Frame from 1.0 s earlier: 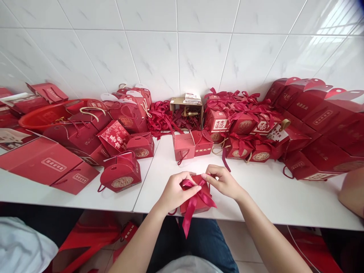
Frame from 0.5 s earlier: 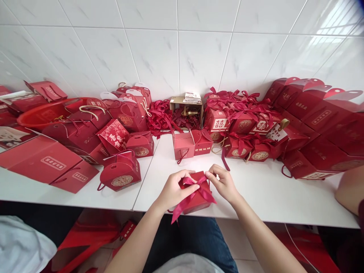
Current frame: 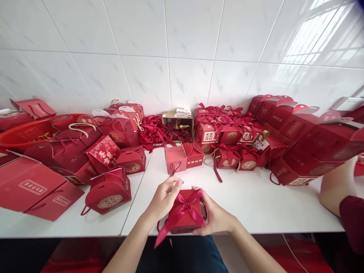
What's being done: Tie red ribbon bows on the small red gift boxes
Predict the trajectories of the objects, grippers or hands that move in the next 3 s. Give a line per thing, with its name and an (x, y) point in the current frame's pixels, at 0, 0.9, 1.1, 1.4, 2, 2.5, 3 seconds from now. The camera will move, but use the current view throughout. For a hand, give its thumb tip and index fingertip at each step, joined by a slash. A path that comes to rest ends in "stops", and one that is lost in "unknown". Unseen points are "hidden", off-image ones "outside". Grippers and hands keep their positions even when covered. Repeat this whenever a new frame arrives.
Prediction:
small red gift box with ribbon bow: (185, 212) (258, 141) (256, 145) stops
loose red satin ribbon: hidden hidden hidden hidden hidden (159, 140) (164, 207)
left hand: (182, 181)/(181, 199) (168, 199)/(166, 193) (161, 201)/(158, 195) (167, 180)/(161, 173) (162, 146)/(160, 145) (163, 141)/(163, 141) (175, 218)/(171, 226)
right hand: (196, 239)/(191, 187) (243, 144)/(273, 142) (251, 147)/(288, 144) (200, 163)/(200, 154) (192, 168)/(191, 166) (189, 168)/(187, 169) (178, 221)/(168, 203)

